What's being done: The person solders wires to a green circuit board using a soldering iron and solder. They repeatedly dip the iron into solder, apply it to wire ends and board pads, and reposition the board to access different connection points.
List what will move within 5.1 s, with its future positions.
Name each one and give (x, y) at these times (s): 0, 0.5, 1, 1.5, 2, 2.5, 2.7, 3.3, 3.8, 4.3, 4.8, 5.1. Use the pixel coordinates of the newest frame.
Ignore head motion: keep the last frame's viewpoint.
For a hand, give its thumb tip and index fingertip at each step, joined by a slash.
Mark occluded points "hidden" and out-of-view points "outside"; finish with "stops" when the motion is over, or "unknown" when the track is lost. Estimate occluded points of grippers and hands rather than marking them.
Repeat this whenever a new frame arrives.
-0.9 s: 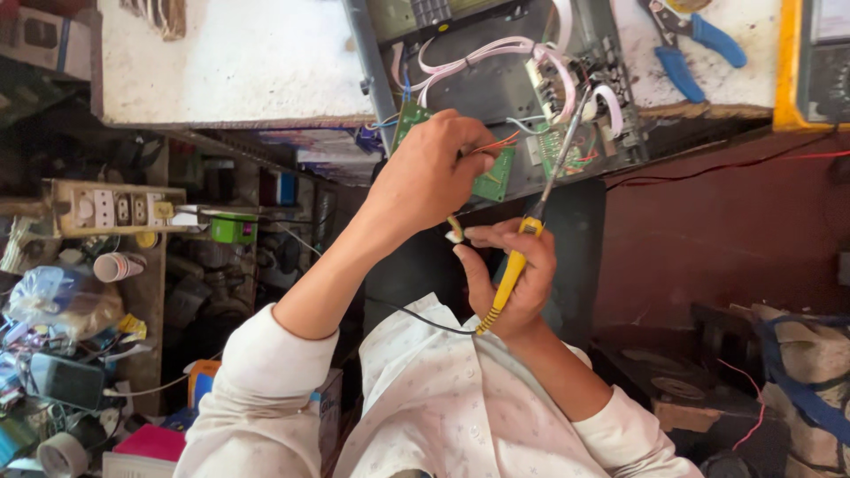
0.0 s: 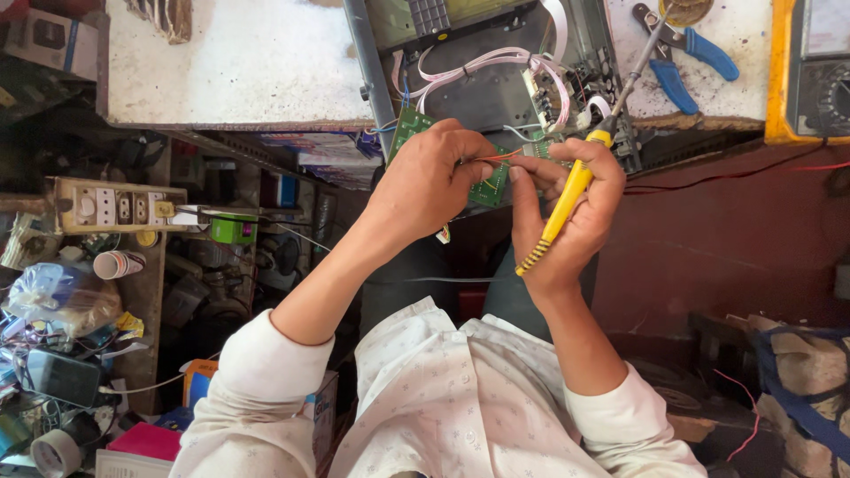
yellow soldering iron: (598, 142) (600, 139) (590, 127) (598, 129) (602, 137) (673, 190) (708, 201) outside (806, 5) (609, 152) (570, 154) (560, 158)
small round flux tin: (685, 8) (685, 8) hidden hidden hidden hidden hidden outside (734, 2) (541, 180) (507, 181) (500, 184)
left hand: (485, 171)/(491, 159) (490, 171)/(496, 161) (492, 174)/(491, 158) (496, 170)/(493, 161) (491, 161)/(488, 154) (492, 163)/(484, 162) (489, 170)/(479, 166) (474, 156)/(470, 145) (480, 157)/(473, 148) (487, 168)/(479, 161) stops
right hand: (517, 171)/(570, 148) (515, 169)/(571, 153) (510, 162)/(562, 145) (511, 168)/(570, 150) (523, 172)/(577, 154) (649, 252)/(668, 199) (705, 258)/(726, 204) (671, 12)/outside (714, 38)/outside (516, 202)/(584, 174) (487, 199)/(546, 175) (483, 202)/(537, 179)

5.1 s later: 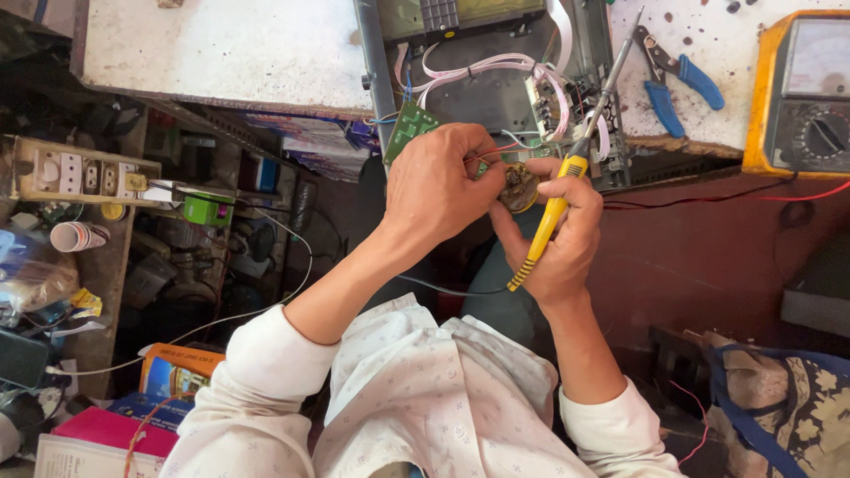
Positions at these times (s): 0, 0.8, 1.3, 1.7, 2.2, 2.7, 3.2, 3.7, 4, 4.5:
yellow soldering iron: (572, 167) (687, 168) (789, 79) (761, 75) (642, 221) (506, 219) (522, 233) (526, 229) (521, 229) (518, 228)
colored wire bundle with white connector: (482, 157) (482, 158) (482, 150) (482, 146) (474, 145) (472, 145) (473, 148) (491, 183) (493, 185) (491, 193)
small round flux tin: (517, 187) (599, 178) (705, 98) (688, 100) (662, 103) stops
left hand: (496, 168)/(487, 163) (494, 167)/(486, 162) (490, 160)/(484, 155) (483, 159)/(479, 155) (477, 152)/(473, 151) (476, 150)/(471, 149) (478, 157)/(470, 156) (485, 146)/(478, 149) stops
right hand: (491, 203)/(550, 185) (569, 196)/(648, 192) (675, 110)/(743, 96) (676, 116)/(726, 91) (557, 220)/(613, 227) (436, 231)/(476, 231) (475, 235)/(496, 244) (485, 239)/(506, 243) (482, 241)/(502, 244) (479, 240)/(498, 243)

